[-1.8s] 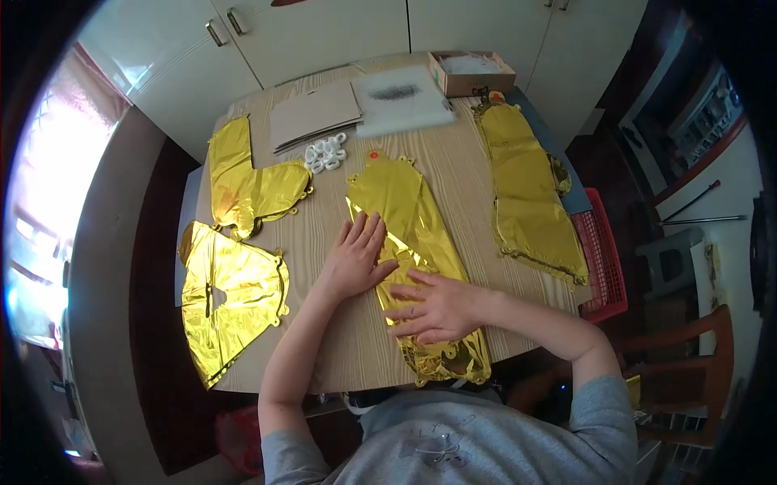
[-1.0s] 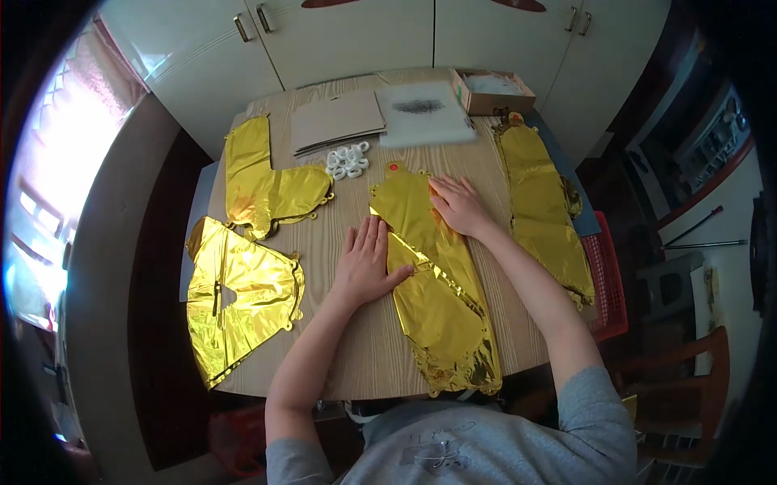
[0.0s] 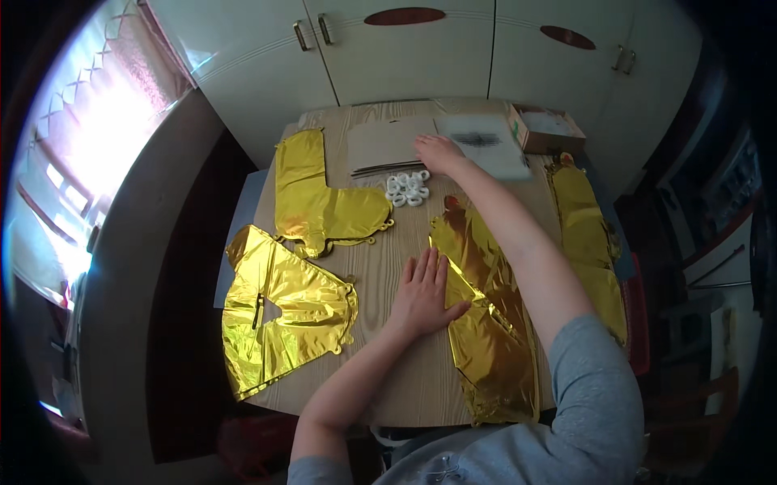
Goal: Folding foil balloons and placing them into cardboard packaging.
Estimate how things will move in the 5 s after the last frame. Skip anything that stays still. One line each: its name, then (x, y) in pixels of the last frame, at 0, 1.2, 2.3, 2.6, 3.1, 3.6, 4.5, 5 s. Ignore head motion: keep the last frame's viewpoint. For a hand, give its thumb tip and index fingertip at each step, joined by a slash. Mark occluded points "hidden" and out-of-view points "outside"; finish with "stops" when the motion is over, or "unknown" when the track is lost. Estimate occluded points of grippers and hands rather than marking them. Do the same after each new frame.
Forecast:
folded gold foil balloon bundle: (486, 301) (486, 301) (486, 301) (486, 301) (486, 301) (486, 301) (489, 345) (490, 294)
cardboard card with FALL print and plain back: (391, 143) (396, 135) (478, 285) (476, 282) stops
left hand: (468, 302)/(442, 254) (469, 300)/(442, 253) (457, 299)/(460, 261) (466, 319)/(473, 275) unknown
right hand: (421, 157)/(418, 144) (432, 146)/(432, 145) (518, 322)/(515, 314) (517, 308)/(512, 296) (512, 308)/(505, 294) (512, 309)/(504, 293) (535, 417)/(512, 401) (511, 260)/(511, 248)

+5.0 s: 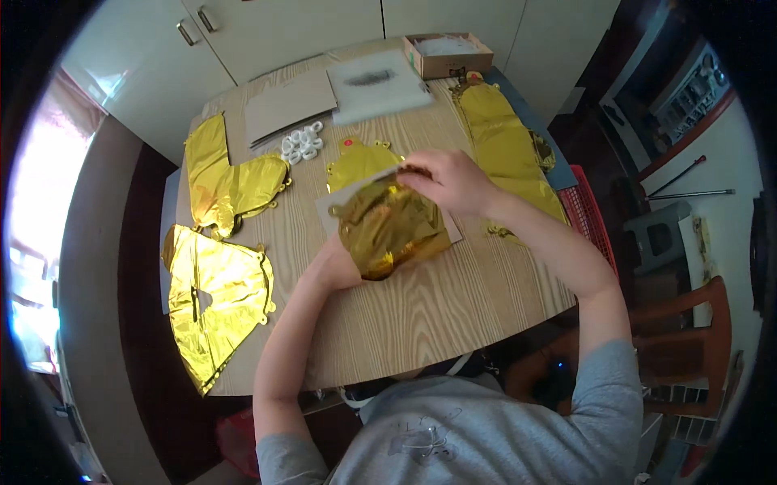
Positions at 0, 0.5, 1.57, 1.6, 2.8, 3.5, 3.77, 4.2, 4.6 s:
folded gold foil balloon bundle: (388, 228) (391, 226) (397, 261) (398, 261) (393, 255) (396, 249) (381, 250) (387, 242) (386, 240)
cardboard card with FALL print and plain back: (386, 216) (384, 221) (395, 270) (395, 271) (382, 279) stops
left hand: (388, 262)/(394, 231) (384, 267)/(390, 236) (438, 364)/(433, 326) (438, 363)/(431, 322) (454, 364)/(437, 309) unknown
right hand: (405, 187)/(403, 175) (390, 184)/(389, 177) (408, 219)/(405, 214) (408, 219)/(405, 214) (441, 287)/(414, 212) (406, 203)/(407, 187) (402, 250)/(392, 237) (393, 312)/(367, 293) (396, 323)/(363, 282)

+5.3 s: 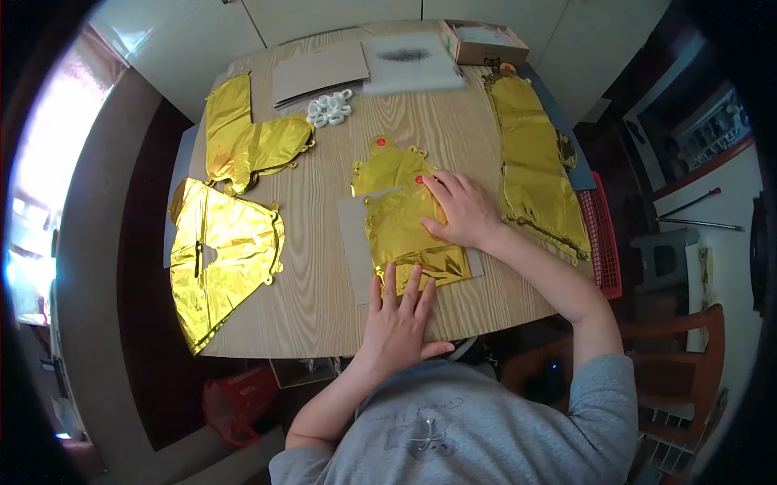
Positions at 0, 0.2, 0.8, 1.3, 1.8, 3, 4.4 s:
folded gold foil balloon bundle: (403, 221) (400, 229) (398, 244) (396, 241) (401, 236) (405, 233) (403, 222)
cardboard card with FALL print and plain back: (408, 242) (408, 242) (408, 242) (408, 242) (408, 242) (398, 255) (403, 321)
left hand: (455, 346)/(428, 280) (448, 356)/(420, 290) (455, 366)/(444, 301) (465, 354)/(456, 294) (459, 336)/(442, 282) (430, 306)/(408, 260) (323, 306)/(320, 272)
right hand: (428, 221)/(429, 176) (424, 230)/(427, 184) (420, 242)/(424, 193) (418, 251)/(425, 192) (435, 223)/(440, 184) (449, 209)/(441, 185) (454, 374)/(448, 379)

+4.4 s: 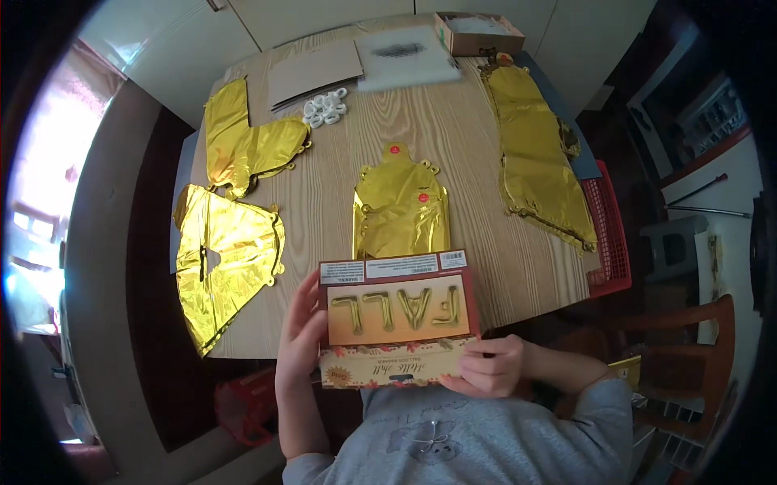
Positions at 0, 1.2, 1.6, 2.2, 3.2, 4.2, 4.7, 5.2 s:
folded gold foil balloon bundle: (401, 218) (395, 200) (393, 197) (384, 190) (384, 186) (375, 184) (373, 186) (380, 209)
cardboard card with FALL print and plain back: (398, 320) (404, 285) (404, 282) (406, 270) (406, 268) (406, 255) stops
left hand: (323, 305)/(321, 271) (412, 308)/(401, 260) (414, 304)/(403, 256) (420, 294)/(403, 246) (423, 291)/(416, 248) (438, 298)/(413, 248) (442, 313)/(414, 247) (442, 311)/(414, 247)
right hand: (456, 371)/(450, 377) (435, 217)/(424, 193) (435, 213)/(424, 184) (424, 204)/(404, 174) (419, 201)/(416, 179) (413, 192)/(415, 178) (392, 189)/(388, 177) (410, 203)/(397, 192)

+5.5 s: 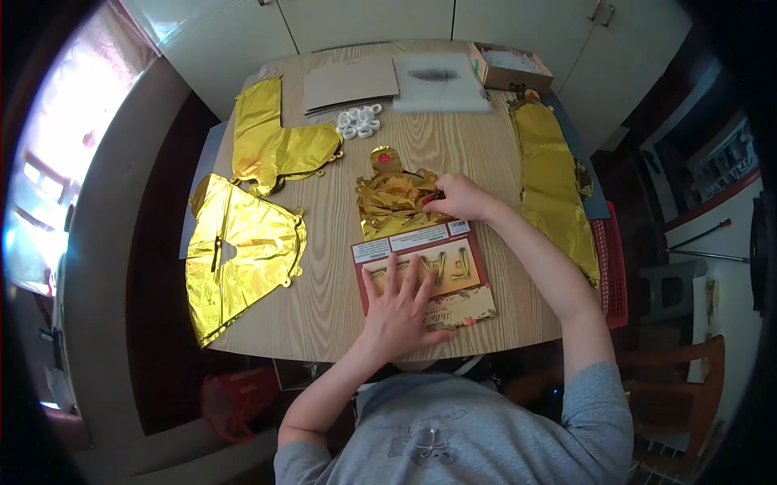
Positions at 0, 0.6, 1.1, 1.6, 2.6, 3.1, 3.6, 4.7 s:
folded gold foil balloon bundle: (398, 202) (402, 213) (402, 210) (402, 206) (400, 207) (404, 219) (401, 209) (414, 252)
cardboard card with FALL print and plain back: (422, 278) (429, 294) (430, 300) (427, 285) stops
left hand: (449, 333)/(433, 271) (453, 359)/(448, 295) (446, 357)/(455, 299) (439, 343)/(452, 284) unknown
right hand: (427, 212)/(432, 200) (424, 210)/(429, 199) (426, 211)/(431, 200) (426, 212)/(433, 202) (420, 207)/(418, 196) (432, 215)/(429, 207) (427, 209)/(423, 199) (451, 262)/(440, 257)

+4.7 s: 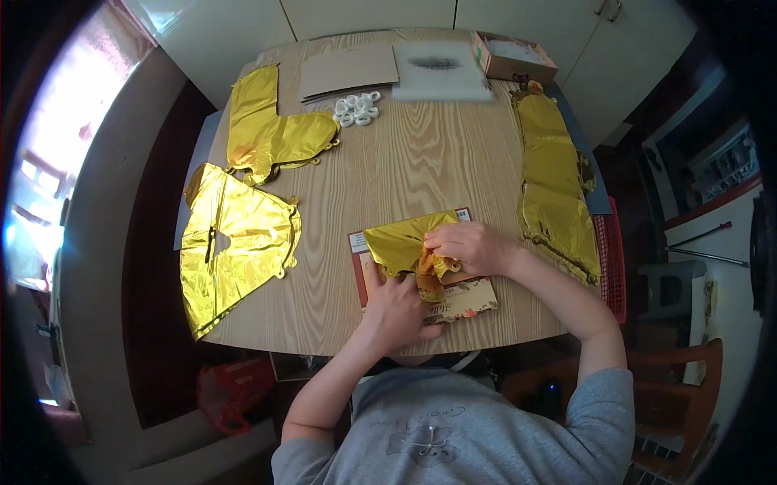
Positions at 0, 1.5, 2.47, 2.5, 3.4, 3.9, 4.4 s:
folded gold foil balloon bundle: (410, 244) (434, 240) (426, 247) (426, 248) (409, 252) (427, 261) (418, 264)
left hand: (440, 329)/(424, 286) (428, 265)/(425, 223) (432, 267)/(421, 225) (430, 267)/(417, 224) (374, 245)/(369, 207) (425, 247)/(439, 210) (421, 242)/(439, 209)
right hand: (448, 255)/(437, 250) (473, 310)/(459, 292) (431, 254)/(438, 212) (432, 255)/(438, 212) (427, 275)/(439, 211) (440, 273)/(450, 216) (428, 290)/(428, 250)

